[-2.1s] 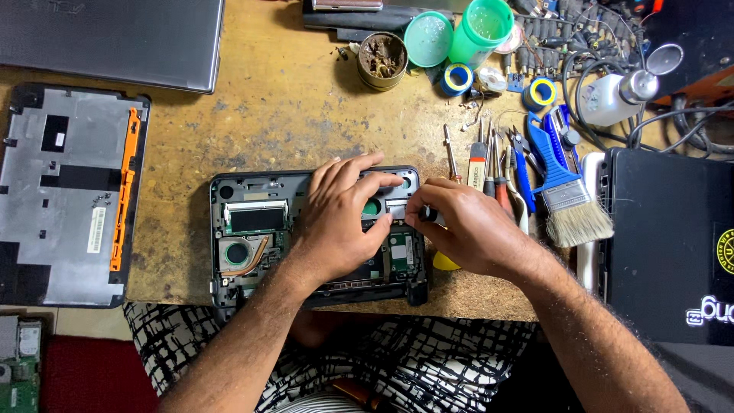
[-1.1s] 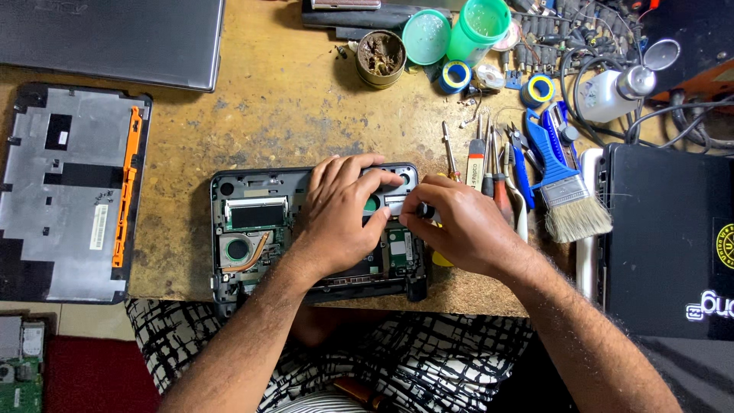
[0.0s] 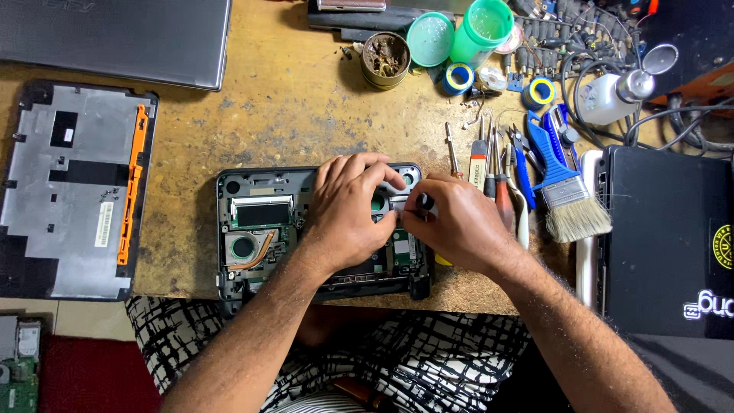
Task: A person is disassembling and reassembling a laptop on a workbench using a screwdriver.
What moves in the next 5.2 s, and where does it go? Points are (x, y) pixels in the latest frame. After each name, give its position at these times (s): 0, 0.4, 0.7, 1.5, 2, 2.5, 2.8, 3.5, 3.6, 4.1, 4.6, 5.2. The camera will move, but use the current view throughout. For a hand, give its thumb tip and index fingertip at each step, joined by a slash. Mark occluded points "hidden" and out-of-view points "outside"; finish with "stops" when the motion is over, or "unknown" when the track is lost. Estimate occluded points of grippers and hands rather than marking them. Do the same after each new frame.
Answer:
black and silver precision screwdriver: (424, 202) (444, 197) (445, 192) (466, 181) (476, 199) (416, 187) (291, 160) (291, 137) (287, 138) (280, 148) (271, 153) hidden
left hand: (398, 215)/(401, 190) (394, 216)/(403, 212) (395, 232)/(399, 225) (375, 238)/(378, 217) (100, 206)/(91, 196) (123, 201)/(139, 211) (231, 203)/(237, 197) (263, 184)/(269, 186) (276, 187)/(274, 184) (284, 191)/(287, 180) (287, 190)/(290, 178) (303, 174)/(288, 156)
right hand: (408, 217)/(411, 214) (425, 210)/(419, 212) (419, 213)/(419, 205) (423, 206)/(429, 194) (470, 211)/(498, 168) (403, 192)/(462, 157) (274, 174)/(315, 114) (274, 151)/(299, 98) (272, 150)/(291, 104) (274, 162)/(263, 132) (265, 166)/(253, 146) (249, 158)/(268, 146)

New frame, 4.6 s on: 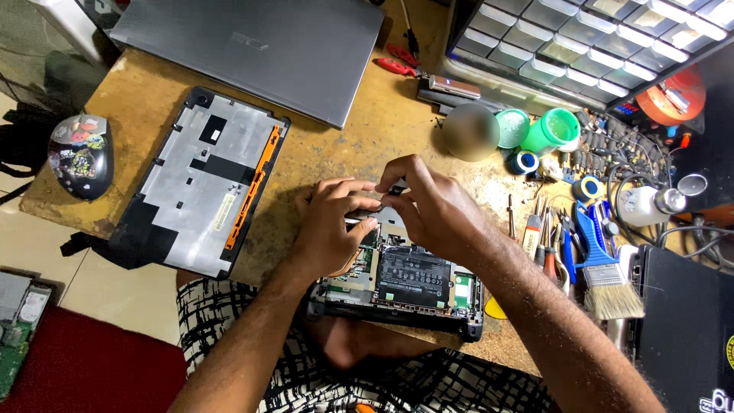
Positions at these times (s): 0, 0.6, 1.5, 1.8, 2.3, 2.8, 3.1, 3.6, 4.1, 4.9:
black and silver precision screwdriver: (398, 188) hidden hidden hidden (382, 207) (476, 199) (518, 211) (498, 211) (464, 208) (464, 212)
left hand: (373, 219)/(377, 209) (399, 210)/(391, 192) (228, 193)/(225, 186) (263, 180)/(268, 190) (345, 193)/(353, 221) (402, 213)/(394, 212) (435, 216)/(426, 216) (439, 229)/(436, 222) (421, 229)/(433, 221) (454, 215)/(462, 202)
right hand: (387, 197)/(388, 180) (379, 188)/(396, 182) (389, 197)/(375, 176) (395, 193)/(378, 174) (389, 198)/(373, 153) (464, 197)/(499, 177) (508, 211)/(541, 198) (481, 217)/(496, 202) (454, 209)/(458, 201) (455, 193)/(444, 167)

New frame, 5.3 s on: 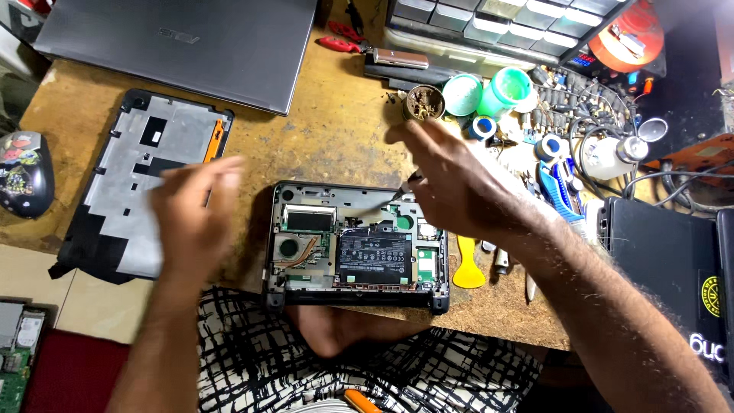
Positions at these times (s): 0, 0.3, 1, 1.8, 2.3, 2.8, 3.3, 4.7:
black and silver precision screwdriver: (409, 184) (401, 190) hidden hidden (521, 178) (475, 171) (477, 161) (462, 175)
left hand: (228, 173)/(244, 163) (174, 188)/(179, 177) (177, 191)/(183, 188) (426, 191)/(426, 189) (441, 187)/(442, 188) (421, 196)/(438, 195) (466, 187)/(460, 174) (317, 236)/(317, 204)
right hand: (421, 175)/(389, 130) (392, 180)/(389, 138) (388, 176)/(383, 137) (502, 174)/(542, 160) (514, 180)/(549, 167) (468, 178)/(471, 160) (454, 171)/(477, 153) (453, 181)/(445, 147)

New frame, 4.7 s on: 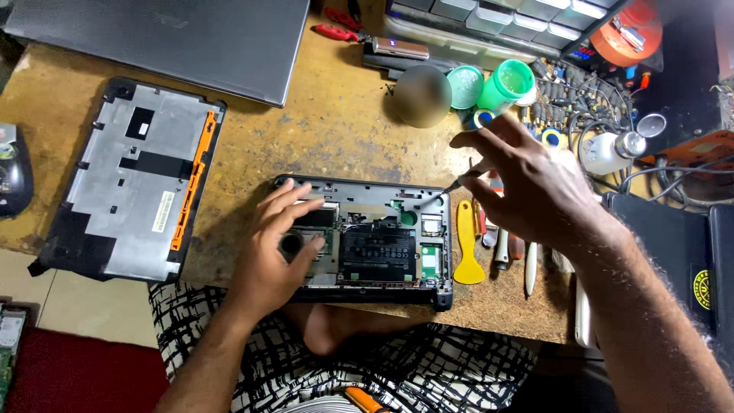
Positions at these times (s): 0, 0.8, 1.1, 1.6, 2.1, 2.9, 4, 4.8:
black and silver precision screwdriver: (473, 173) (484, 183) (495, 175) (489, 179) (422, 203) (378, 213) (357, 213) (361, 220)
left hand: (325, 237)/(323, 203) (171, 196)/(168, 189) (168, 190)/(170, 189) (339, 224)/(335, 228) (344, 231)/(343, 229) (344, 235)/(347, 231) (361, 236)/(355, 214) (350, 222)/(363, 216)
right hand: (464, 179)/(455, 144) (470, 181)/(483, 167) (489, 186)/(483, 144) (478, 184)/(480, 161) (415, 213)/(451, 187) (361, 224)/(370, 207) (341, 231)/(358, 203) (356, 230)/(355, 213)

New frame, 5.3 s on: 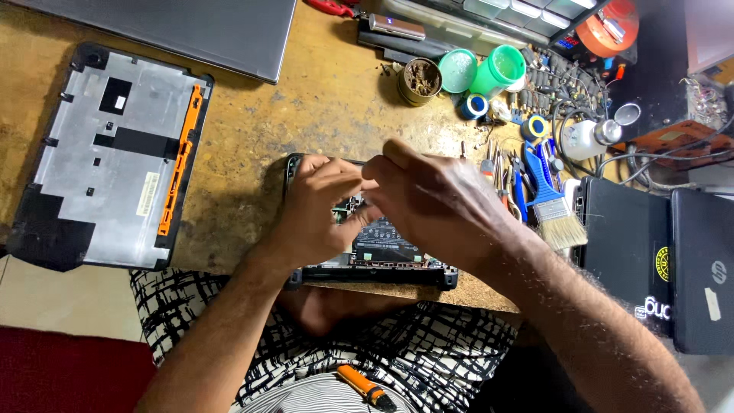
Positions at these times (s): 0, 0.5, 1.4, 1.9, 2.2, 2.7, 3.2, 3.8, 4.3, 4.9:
black and silver precision screwdriver: hidden hidden hidden (378, 200) (379, 201) (381, 203) (383, 204) (385, 193) (436, 233) (422, 251)
left hand: (380, 214)/(378, 187) (380, 203)/(368, 192) (148, 171)/(150, 164) (160, 161)/(164, 162) (143, 148)/(141, 149) (350, 241)/(343, 239) (347, 239)/(347, 236) (343, 237)/(346, 238) (353, 250)/(350, 252) (367, 271)/(365, 258)
right hand: (365, 190)/(377, 190) (362, 203)/(385, 188) (371, 206)/(374, 185) (385, 204)/(359, 175) (370, 201)/(375, 181) (369, 203)/(377, 180) (377, 212)/(361, 175) (368, 208)/(376, 177) (409, 241)/(452, 209) (400, 267)/(419, 236)

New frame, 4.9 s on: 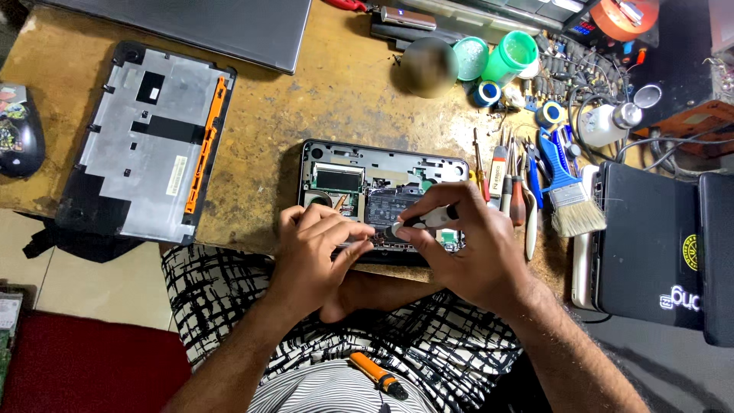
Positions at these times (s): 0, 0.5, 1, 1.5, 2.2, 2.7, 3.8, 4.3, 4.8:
black and silver precision screwdriver: (424, 220) (402, 226) (393, 229) hidden hidden hidden hidden hidden (454, 201)
left hand: (374, 245)/(373, 235) (352, 260)/(378, 228) (348, 257)/(374, 231) (388, 239)/(387, 222) (386, 237)/(384, 210) (378, 235)/(387, 225) (234, 149)/(236, 163) (353, 201)/(351, 195) (327, 216)/(331, 210)
right hand: (403, 236)/(421, 205) (386, 235)/(390, 217) (381, 234)/(376, 219) (380, 239)/(365, 203) (374, 248)/(352, 208) (389, 236)/(362, 213) (343, 280)/(352, 213) (382, 236)/(364, 205) (431, 210)/(448, 192)

